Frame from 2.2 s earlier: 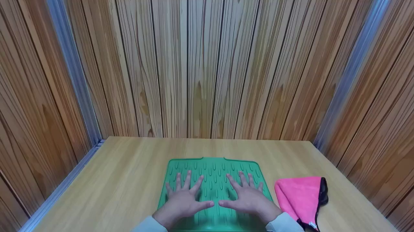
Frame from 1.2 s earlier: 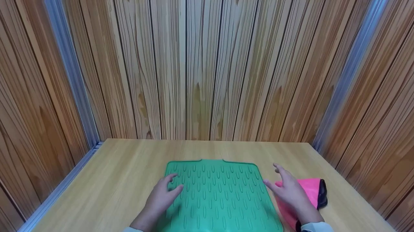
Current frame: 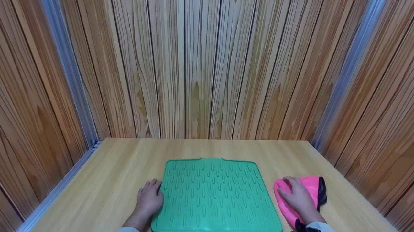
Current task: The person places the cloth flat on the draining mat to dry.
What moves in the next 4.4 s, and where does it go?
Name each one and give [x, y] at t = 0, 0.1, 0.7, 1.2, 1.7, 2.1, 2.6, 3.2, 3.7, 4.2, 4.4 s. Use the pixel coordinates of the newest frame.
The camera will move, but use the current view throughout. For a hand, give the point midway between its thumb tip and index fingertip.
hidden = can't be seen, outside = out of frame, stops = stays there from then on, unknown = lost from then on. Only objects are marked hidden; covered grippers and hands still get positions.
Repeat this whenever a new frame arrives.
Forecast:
pink cloth with black trim: [301, 198] [300, 198] [300, 198] [296, 197] [293, 193] [288, 187] [279, 183] [256, 175] [237, 169] [220, 165] [216, 165]
right hand: [283, 183] [283, 184] [286, 184] [293, 174] [296, 168] [297, 163] [286, 157] [263, 151] [244, 145] [227, 141] [223, 140]

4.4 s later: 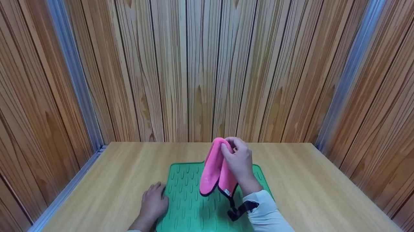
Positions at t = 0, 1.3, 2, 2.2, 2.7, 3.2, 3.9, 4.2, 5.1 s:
pink cloth with black trim: [219, 168] [209, 191] [210, 191] [211, 191] [211, 191] [212, 191] [213, 191] [212, 191] [216, 189]
left hand: [168, 190] [168, 190] [168, 189] [170, 188] [177, 188] [198, 197] [205, 198] [202, 199] [187, 193]
right hand: [225, 143] [214, 179] [227, 173] [233, 175] [237, 183] [232, 187] [227, 192] [225, 191] [248, 179]

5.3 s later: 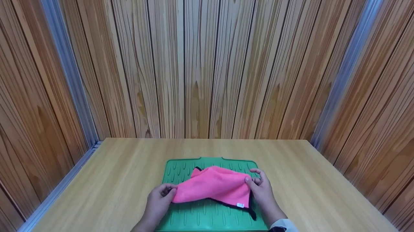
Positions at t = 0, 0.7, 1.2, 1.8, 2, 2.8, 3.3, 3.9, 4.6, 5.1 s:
pink cloth with black trim: [214, 185] [214, 187] [215, 190] [215, 195] [215, 194] [217, 196] stops
left hand: [180, 188] [179, 190] [177, 191] [183, 191] [184, 190] [186, 191] [187, 197] [187, 189] [183, 188] [191, 197]
right hand: [251, 174] [243, 189] [256, 184] [253, 184] [251, 183] [252, 186] [254, 191] [249, 186] [256, 186] [247, 192]

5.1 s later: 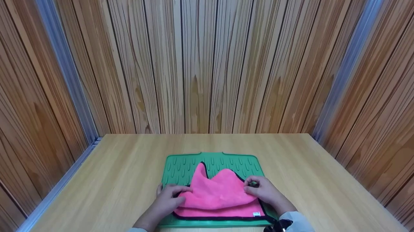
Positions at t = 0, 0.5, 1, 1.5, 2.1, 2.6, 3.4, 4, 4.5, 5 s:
pink cloth with black trim: [217, 193] [219, 192] [219, 193] [219, 194] [218, 182] [215, 186] stops
left hand: [192, 193] [185, 185] [186, 186] [185, 190] [184, 169] [186, 174] [187, 168] [188, 168] [185, 171] [184, 176]
right hand: [247, 187] [257, 178] [251, 179] [253, 183] [256, 159] [248, 169] [245, 164] [244, 162] stops

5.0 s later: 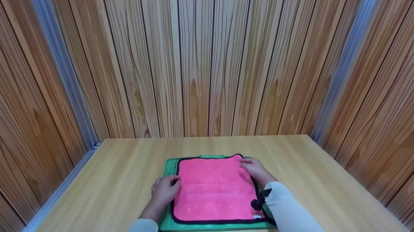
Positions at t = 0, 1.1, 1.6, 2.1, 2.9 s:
left hand: [183, 179] [182, 199] [182, 205] [182, 210] [181, 210]
right hand: [243, 163] [256, 197] [258, 207] stops

